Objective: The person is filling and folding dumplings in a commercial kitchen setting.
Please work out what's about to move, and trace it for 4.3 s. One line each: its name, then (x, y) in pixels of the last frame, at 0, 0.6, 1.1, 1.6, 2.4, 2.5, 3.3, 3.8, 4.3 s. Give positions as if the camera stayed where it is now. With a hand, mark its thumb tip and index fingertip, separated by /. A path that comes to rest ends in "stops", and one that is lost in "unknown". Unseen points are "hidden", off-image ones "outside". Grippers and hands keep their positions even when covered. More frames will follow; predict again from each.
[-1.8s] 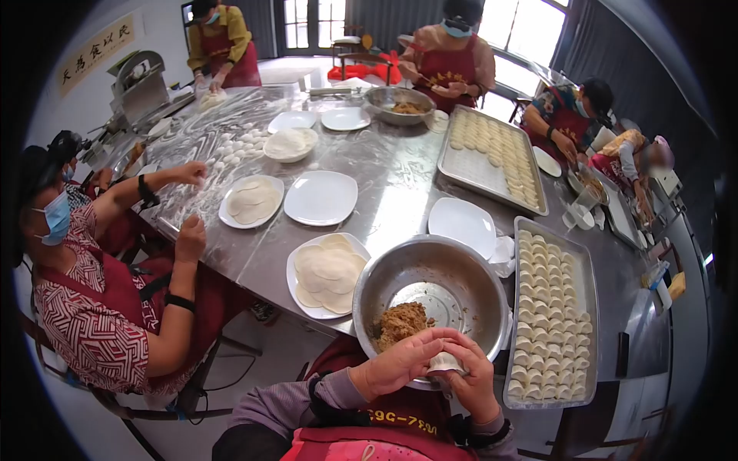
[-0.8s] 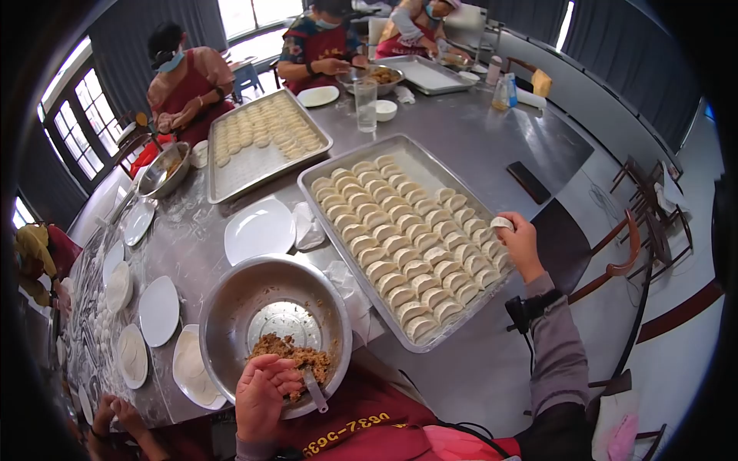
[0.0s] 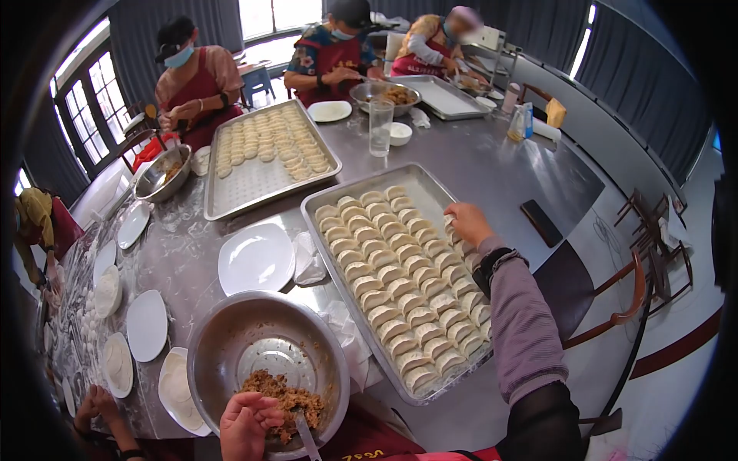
metal filling spatula: (307, 437) (307, 437) (307, 437) (307, 437) (307, 437) (307, 437) (289, 414) (293, 412) (295, 409)
left hand: (245, 405)/(255, 393) (247, 402)/(257, 388) (203, 420)/(212, 397) (167, 418)/(170, 401) (171, 397)/(163, 391) (174, 403)/(166, 395) (164, 394)/(162, 391) (172, 375)/(170, 372) (175, 370)/(173, 369)
right hand: (452, 219)/(447, 214) (447, 221)/(440, 214) (445, 218)/(440, 218) (457, 211)/(447, 203) (311, 442)/(291, 438) (303, 445)/(284, 440) (275, 428)/(279, 420) (280, 426)/(279, 419) (283, 422)/(280, 417)

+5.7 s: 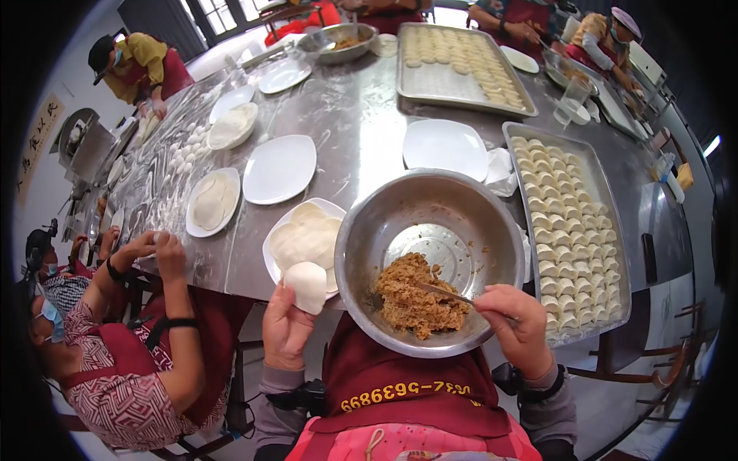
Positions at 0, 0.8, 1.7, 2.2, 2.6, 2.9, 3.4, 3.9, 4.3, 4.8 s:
round dumpling wrapper: (306, 286) (348, 303) (349, 305) (347, 304) (347, 304) (348, 304) (348, 305) (329, 296) (397, 292) (407, 295)
metal filling spatula: (447, 294) (451, 304) (419, 289) (416, 312) (425, 309) (428, 303) (423, 314) (432, 306) (475, 278) (466, 289)
left hand: (286, 286)/(297, 267) (334, 303)/(339, 279) (330, 304)/(339, 280) (323, 306)/(338, 280) unknown
right hand: (485, 310)/(480, 304) (467, 314)/(462, 304) (443, 299)/(437, 290) (442, 316)/(435, 309) (459, 314)/(450, 305) (461, 313)/(453, 304) (456, 315)/(446, 309) (467, 287)/(456, 288) (519, 279)/(511, 270) (521, 312)/(515, 299)

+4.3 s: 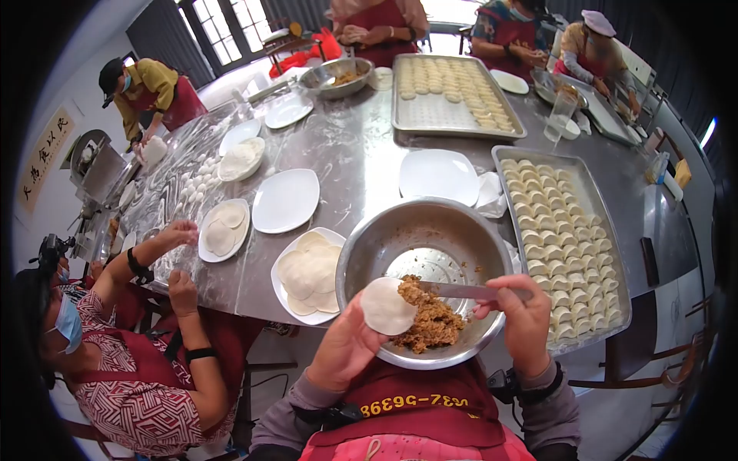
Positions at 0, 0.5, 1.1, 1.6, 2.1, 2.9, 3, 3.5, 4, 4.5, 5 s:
round dumpling wrapper: (387, 305) (398, 307) (397, 313) (396, 318) (381, 304) (387, 316) (381, 313) (383, 323) (437, 337) (433, 342) (429, 337)
metal filling spatula: (459, 292) (446, 301) (426, 321) (419, 327) (408, 326) (431, 306) (442, 300) (450, 342) (456, 350) (462, 359) (469, 370)
left hand: (355, 298)/(384, 282) (356, 292)/(399, 285) unknown
right hand: (499, 290)/(491, 282) (499, 318)/(494, 307) (475, 323)/(467, 318) (464, 330)/(457, 323) (429, 370)/(419, 357) (486, 296)/(473, 293) (498, 297)/(485, 291) (459, 372)/(455, 357) (454, 361)/(450, 362) (444, 343)/(448, 336) (462, 333)/(465, 322)

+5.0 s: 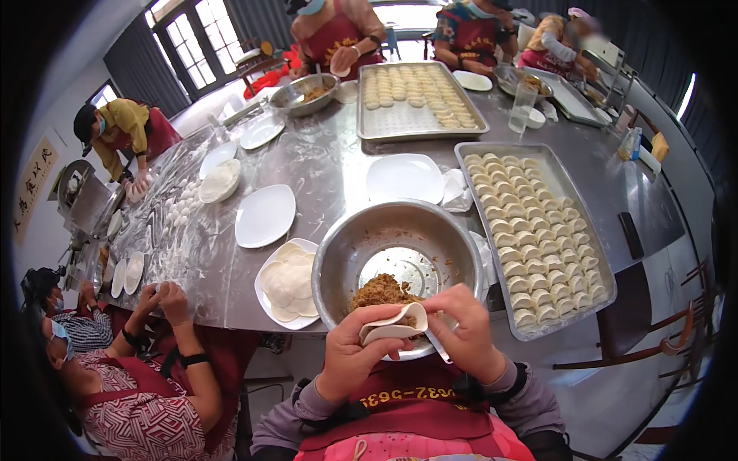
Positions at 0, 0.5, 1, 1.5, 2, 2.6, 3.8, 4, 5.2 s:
left hand: (398, 342)/(396, 306) (402, 335)/(397, 299) (407, 337)/(403, 304) (406, 339)/(404, 309) (407, 340)/(410, 314) (401, 333)/(404, 305) (411, 344)/(419, 318) (414, 347)/(416, 310) (410, 341)/(412, 304)
right hand: (429, 319)/(430, 307) (417, 327)/(425, 317) (419, 328)/(427, 315) (420, 327)/(424, 316) (419, 333)/(423, 325) (416, 333)/(420, 325) (417, 333)/(422, 326) (416, 332)/(419, 321) (413, 331)/(417, 319)

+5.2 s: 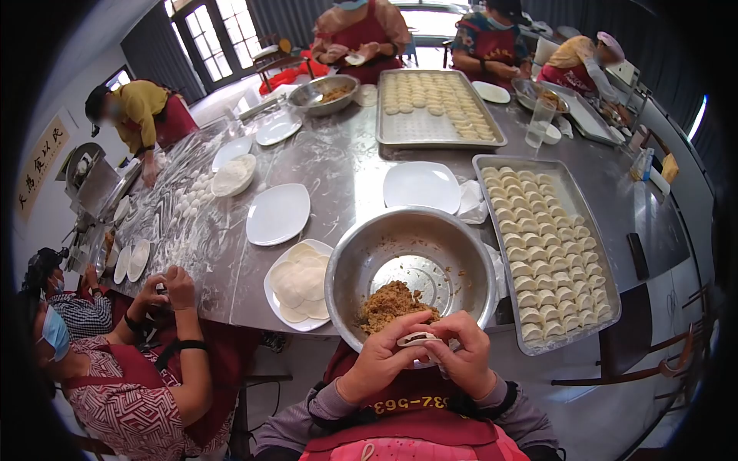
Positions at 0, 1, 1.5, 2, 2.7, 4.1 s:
round dumpling wrapper: (419, 340) (415, 328) (417, 327) (410, 323) (304, 299) (236, 295)
left hand: (424, 351)/(427, 314) (410, 333)/(415, 305) (412, 335)/(416, 308) (406, 331)/(410, 301) (293, 303)/(296, 280) (240, 296)/(231, 289)
right hand: (427, 341)/(432, 329) (425, 333)/(429, 323) (430, 327)/(429, 316) (421, 333)/(429, 318) (444, 295)/(443, 288) (238, 180)/(239, 171)

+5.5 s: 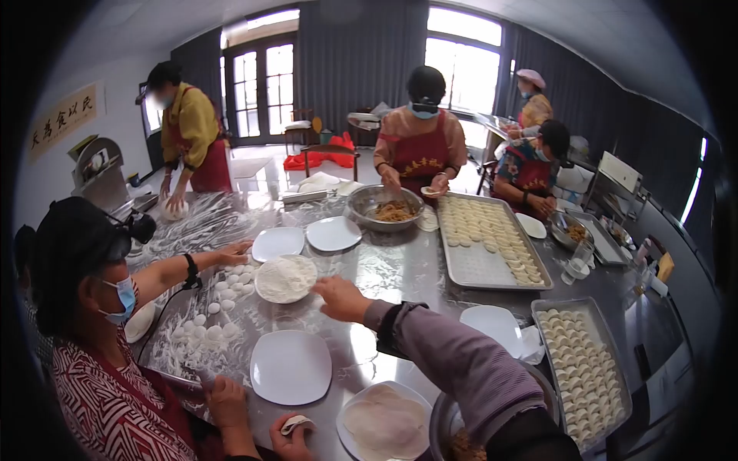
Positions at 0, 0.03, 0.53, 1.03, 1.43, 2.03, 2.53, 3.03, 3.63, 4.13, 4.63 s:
round dumpling wrapper: (296, 424) (295, 425) (348, 424) (512, 423) (527, 425) (529, 430) (524, 435) stops
left hand: (298, 425)/(286, 416) (298, 425)/(285, 416) (346, 428)/(338, 408) (505, 431)/(508, 408) (521, 432)/(524, 410) (522, 437)/(524, 413) (520, 444)/(525, 423) (515, 442)/(511, 415) (513, 446)/(519, 426) (509, 443)/(510, 417) (513, 449)/(517, 425)
right hand: (326, 305)/(316, 295) (334, 313)/(323, 303) (486, 400)/(478, 387) (525, 431)/(534, 411) (531, 433)/(542, 415) (532, 433)/(545, 422) (526, 436)/(537, 426) (527, 437)/(534, 428) (522, 437)/(531, 430) (521, 439)/(530, 432) (517, 438)/(530, 426)

